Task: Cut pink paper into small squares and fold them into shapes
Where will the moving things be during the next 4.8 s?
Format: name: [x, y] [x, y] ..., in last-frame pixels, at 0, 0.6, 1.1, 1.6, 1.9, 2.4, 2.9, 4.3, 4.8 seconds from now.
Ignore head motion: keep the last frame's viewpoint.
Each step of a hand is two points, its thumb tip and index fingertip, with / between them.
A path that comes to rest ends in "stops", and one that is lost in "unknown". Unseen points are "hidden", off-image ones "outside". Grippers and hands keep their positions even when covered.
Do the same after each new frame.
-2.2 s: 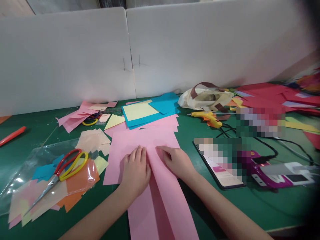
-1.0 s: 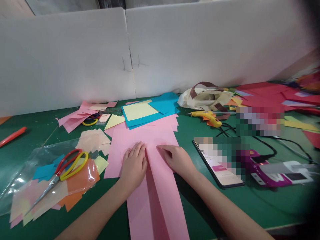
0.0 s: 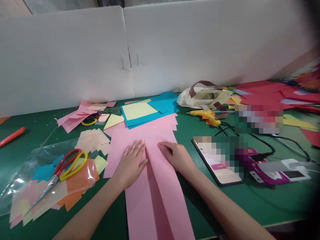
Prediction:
pink paper strip: [167, 183] [168, 184] [168, 184] [166, 183] [166, 183] [166, 182] [167, 183] [166, 182] [160, 178]
pink paper strip: [139, 189] [139, 189] [138, 188] [139, 187] [138, 187] [138, 186] [138, 186] [136, 184] [136, 182]
left hand: [147, 159]/[146, 144] [146, 158]/[148, 145] [150, 170]/[148, 145] [150, 166]/[147, 144] [150, 167]/[148, 144] [151, 167]/[148, 145] [149, 168]/[148, 146] [148, 175]/[146, 145] [146, 168]/[144, 142]

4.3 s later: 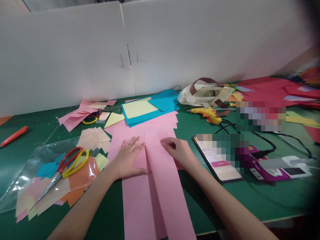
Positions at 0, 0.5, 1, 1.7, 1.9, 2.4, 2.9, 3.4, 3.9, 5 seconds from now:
pink paper strip: [166, 179] [160, 175] [159, 173] [162, 170] [165, 168] [160, 164] [157, 161] [160, 161] [159, 159] [167, 155]
pink paper strip: [137, 181] [136, 179] [138, 177] [138, 174] [137, 174] [138, 169] [137, 168] [137, 167] [138, 165] [138, 162]
left hand: [148, 172]/[147, 143] [147, 165]/[145, 140] [146, 161]/[145, 142] [146, 158]/[144, 142] [146, 156]/[146, 143] [145, 154]/[144, 140] [144, 154]/[145, 142] [144, 153]/[147, 144] [147, 157]/[148, 143] [151, 165]/[152, 148]

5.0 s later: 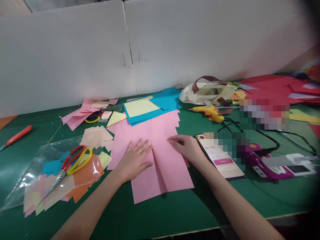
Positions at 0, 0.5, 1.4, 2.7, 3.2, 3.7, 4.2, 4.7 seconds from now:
pink paper strip: [169, 153] [164, 151] [166, 144] [165, 140] [166, 139] stops
pink paper strip: [141, 159] [138, 157] [137, 151] [138, 149] [139, 148] [140, 147] stops
left hand: [154, 163]/[154, 146] [151, 159]/[154, 145] [152, 160]/[154, 147] [152, 172]/[157, 155] [151, 167]/[159, 159] [151, 168]/[159, 159] [148, 167]/[162, 163] [147, 168]/[163, 169]
right hand: [171, 141]/[168, 140] [166, 145]/[164, 142] [169, 142]/[168, 140] [168, 144]/[167, 142] [168, 145]/[168, 141] [169, 150]/[167, 141] stops

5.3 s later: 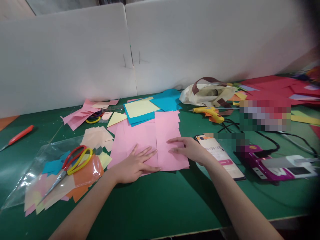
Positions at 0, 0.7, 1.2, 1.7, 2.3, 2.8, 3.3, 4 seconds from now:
pink paper strip: [169, 139] [169, 139] [168, 139] [159, 148] [149, 140] [142, 140] [134, 135] [153, 146]
pink paper strip: [142, 147] [142, 147] [141, 148] [164, 184] stops
left hand: [148, 170]/[163, 170] [147, 169]/[162, 172] [146, 171]/[159, 174] [145, 156]/[150, 143] [136, 139]/[143, 137] [136, 142]/[128, 128] [140, 153]/[146, 151] [153, 158]/[151, 161]
right hand: [171, 150]/[168, 143] [172, 150]/[169, 144] [172, 149]/[169, 144] [167, 158]/[155, 145] [161, 150]/[156, 146] [163, 151]/[157, 146] [162, 149]/[156, 149] [156, 158]/[154, 133]

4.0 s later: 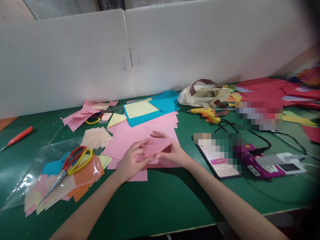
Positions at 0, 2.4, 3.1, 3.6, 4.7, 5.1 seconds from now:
pink paper strip: [153, 145] [122, 113] [143, 138] [147, 137] [157, 143] [158, 145]
left hand: [152, 157]/[150, 160] [113, 122]/[106, 108] unknown
right hand: [155, 157]/[153, 133] [169, 136]/[163, 124] [156, 158]/[144, 148] [161, 158]/[158, 145] [156, 149]/[159, 132] [157, 149]/[160, 133]

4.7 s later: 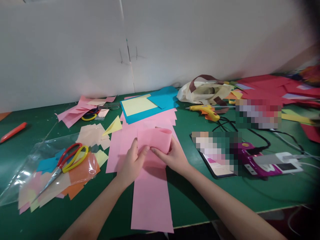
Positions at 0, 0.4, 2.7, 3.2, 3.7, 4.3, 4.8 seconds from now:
pink paper strip: [154, 141] [154, 143] [151, 149] [152, 152] [152, 152] [149, 149] [149, 149]
left hand: [147, 146]/[143, 137] [153, 151]/[146, 137] [148, 150]/[140, 137] unknown
right hand: [152, 148]/[155, 130] [153, 148]/[156, 130] [163, 133]/[165, 138] [166, 133]/[169, 137] [168, 131]/[171, 138] [159, 136]/[161, 141] [158, 139]/[161, 149]

